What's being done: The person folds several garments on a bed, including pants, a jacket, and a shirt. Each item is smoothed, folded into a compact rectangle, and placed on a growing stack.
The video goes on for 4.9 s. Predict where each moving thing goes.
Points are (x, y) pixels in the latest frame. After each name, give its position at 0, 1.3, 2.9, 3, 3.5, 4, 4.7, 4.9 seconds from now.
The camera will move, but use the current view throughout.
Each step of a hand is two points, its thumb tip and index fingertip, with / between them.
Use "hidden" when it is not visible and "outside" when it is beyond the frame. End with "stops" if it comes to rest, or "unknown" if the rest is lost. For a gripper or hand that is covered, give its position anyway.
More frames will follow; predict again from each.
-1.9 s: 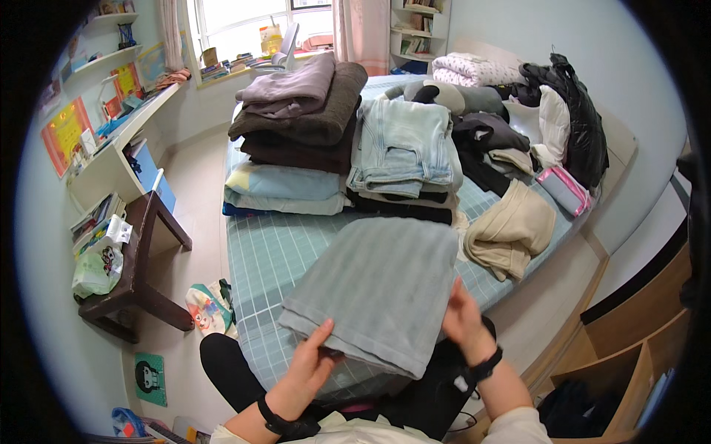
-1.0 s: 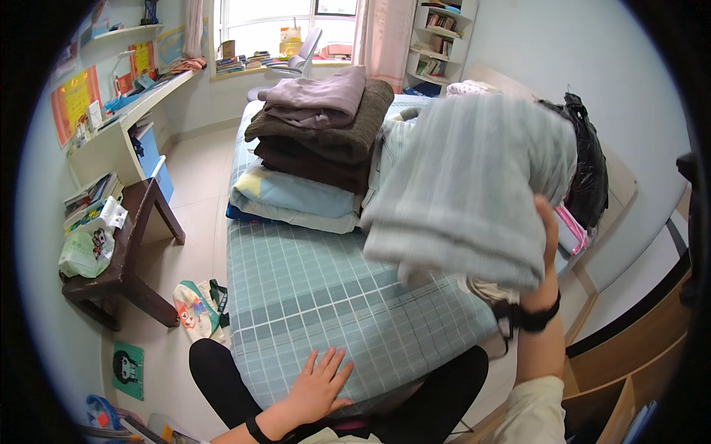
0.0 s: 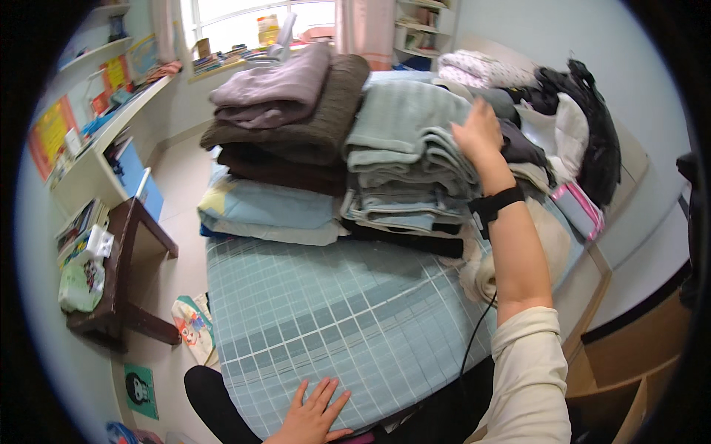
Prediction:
beige sweatpants with brown cuffs: (517, 253) (536, 254) (435, 290) (428, 306) (403, 318) (399, 285) (391, 308) (398, 310)
left hand: (347, 433)/(346, 392) (348, 425)/(341, 386) (197, 356)/(196, 339) (236, 371)/(253, 351) (223, 342)/(216, 336) (179, 294)/(196, 283) (227, 339)/(223, 325) (228, 340)/(220, 322)
right hand: (455, 120)/(477, 102) (515, 271)/(526, 249) (598, 235)/(594, 230) (569, 262)/(565, 260) (564, 261)/(568, 259) (573, 227)/(572, 225) (545, 271)/(549, 268) (547, 265)/(556, 253)

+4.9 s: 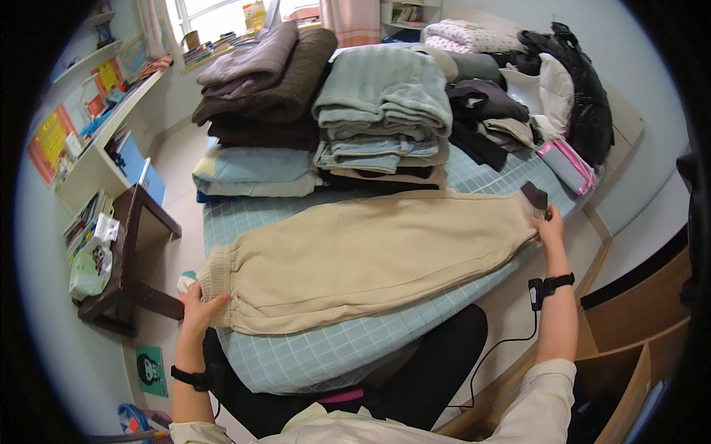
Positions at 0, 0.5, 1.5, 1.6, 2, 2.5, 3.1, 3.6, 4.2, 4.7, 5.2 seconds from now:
beige sweatpants with brown cuffs: (378, 258) (373, 256) (384, 291) (383, 290) (381, 291) (341, 300) (349, 299) (327, 303) (354, 293) (325, 300) (327, 297)
left hand: (221, 294)/(215, 279) (208, 287)/(209, 280) (211, 307)/(210, 293) (196, 305)/(193, 290) (216, 316)/(218, 303) (219, 318)/(219, 304) (220, 318)/(216, 301) (224, 315)/(219, 296) (282, 321)/(278, 301) (259, 305)/(242, 277) (274, 266)/(264, 258)
right hand: (533, 218)/(543, 207) (528, 217)/(533, 223) (543, 249)/(541, 248) (555, 242)/(556, 238) (550, 253)/(547, 249) (395, 315)/(371, 293) (439, 325)/(436, 310) (495, 288)/(475, 283) (390, 304)/(389, 279) (304, 379)/(290, 360) (364, 318)/(365, 283)

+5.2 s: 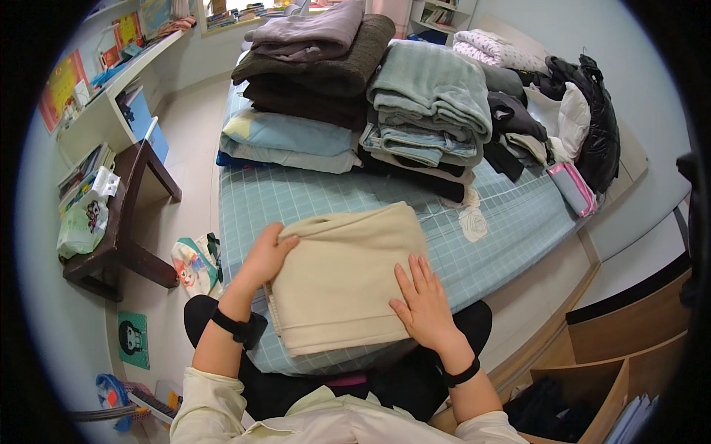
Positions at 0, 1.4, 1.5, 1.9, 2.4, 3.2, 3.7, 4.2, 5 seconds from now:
beige sweatpants with brown cuffs: (350, 277) (368, 304) (376, 318) (416, 306) (489, 17) (439, 72) stops
black zip jacket with gray lining: (502, 158) (502, 158) (502, 158) (502, 158) (502, 158) (502, 158) (502, 158) (498, 131) (550, 177)
left hand: (298, 240)/(285, 231) (313, 327)/(326, 309) (334, 356)/(343, 326) (382, 389)/(384, 349) (351, 330)/(349, 291) (340, 335)/(341, 292) (327, 347)/(327, 302) (335, 337)/(334, 294) (337, 333)/(337, 291)
right hand: (388, 301)/(394, 266) (427, 351)/(388, 343) (463, 351)/(417, 331) (466, 315)/(458, 286) (560, 38)/(531, 31) (465, 86)/(456, 73) (454, 142)/(467, 118) (503, 166)/(500, 159) (651, 227)/(658, 214)

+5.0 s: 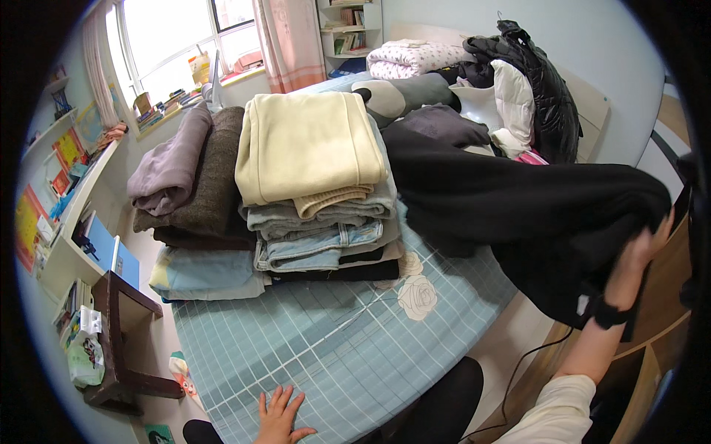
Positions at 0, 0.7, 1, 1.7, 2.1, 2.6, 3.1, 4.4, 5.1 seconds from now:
black zip jacket with gray lining: (500, 200) (443, 228) (442, 227) (439, 265) (404, 336) (326, 346) (317, 359) outside (279, 378)
black detached hood: (561, 277) (498, 235) stops
left hand: (313, 431)/(300, 396) (309, 427)/(298, 393) (308, 427)/(298, 394) (317, 426)/(299, 389) (262, 413)/(301, 405) (162, 412)/(150, 397) (283, 439)/(270, 411) outside/(126, 435) (202, 411)/(216, 412)
right hand: (643, 206)/(648, 185) (430, 245)/(452, 196) (446, 250)/(464, 208) (435, 299)/(437, 272) outside/(267, 443) (418, 393)/(421, 374) (350, 405)/(357, 402) outside (310, 351)/(312, 308)

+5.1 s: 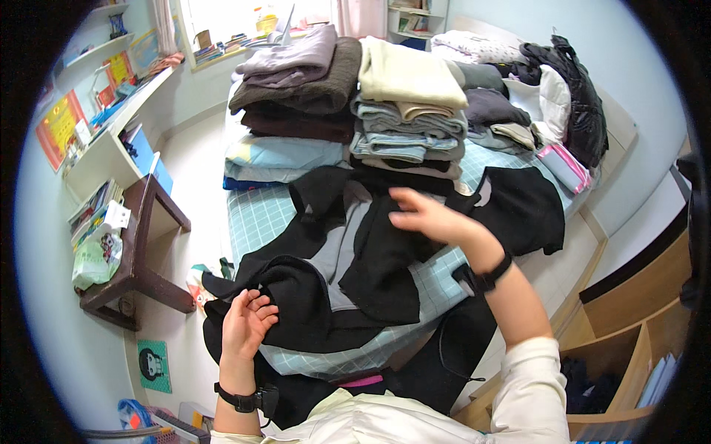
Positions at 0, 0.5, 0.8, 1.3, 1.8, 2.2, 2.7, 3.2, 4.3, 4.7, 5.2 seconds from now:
black zip jacket with gray lining: (339, 261) (332, 263) (331, 265) (344, 266) (396, 253) (525, 204) (338, 238) (324, 258) stops
left hand: (242, 291)/(258, 294) (304, 324)/(293, 310) (283, 315)/(282, 314) (379, 350)/(370, 347) (351, 328)/(351, 277) (394, 299)/(345, 188) (302, 282)/(299, 269) (278, 302)/(267, 293) (349, 355)/(357, 324) (343, 347)/(347, 332) (346, 346)/(347, 340)
right hand: (390, 220)/(390, 194) (389, 315)/(395, 284) (444, 281)/(437, 278) (382, 353)/(382, 305) (489, 262)/(490, 230) (571, 193)/(584, 158) (376, 106)/(344, 81) (365, 325)/(363, 299) (363, 356)/(363, 339) (362, 356)/(350, 341) (362, 343)/(359, 342)

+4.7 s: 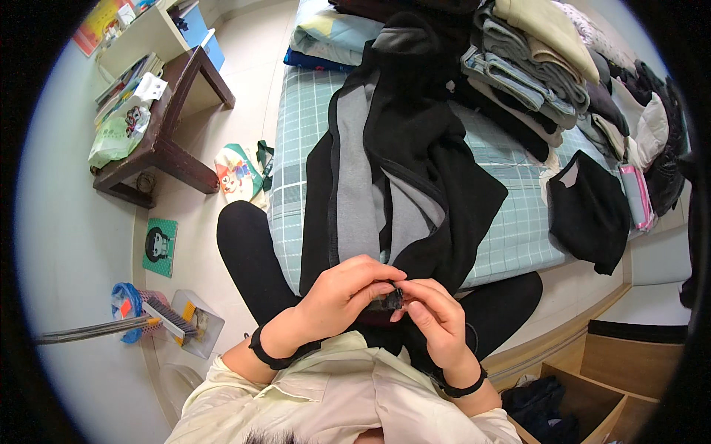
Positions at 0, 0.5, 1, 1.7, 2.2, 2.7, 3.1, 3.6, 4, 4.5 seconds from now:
black zip jacket with gray lining: (398, 172) (396, 174) (392, 174) (393, 186) (393, 177) (395, 170) (393, 171) (390, 173) stops
left hand: (385, 291)/(398, 276) (388, 291)/(392, 283) (384, 279)/(389, 274) (358, 303)/(333, 281) (352, 301)/(377, 285) (387, 295)/(389, 284) (388, 299)/(384, 292) (388, 301)/(378, 300) stops
right hand: (404, 311)/(398, 288) (407, 293)/(404, 290) (403, 301)/(405, 284) (420, 299)/(430, 286) (421, 296)/(422, 281) (416, 296)/(418, 281) (411, 293)/(415, 283) (405, 294)/(407, 285) (402, 297)/(406, 288) (401, 308)/(401, 299)

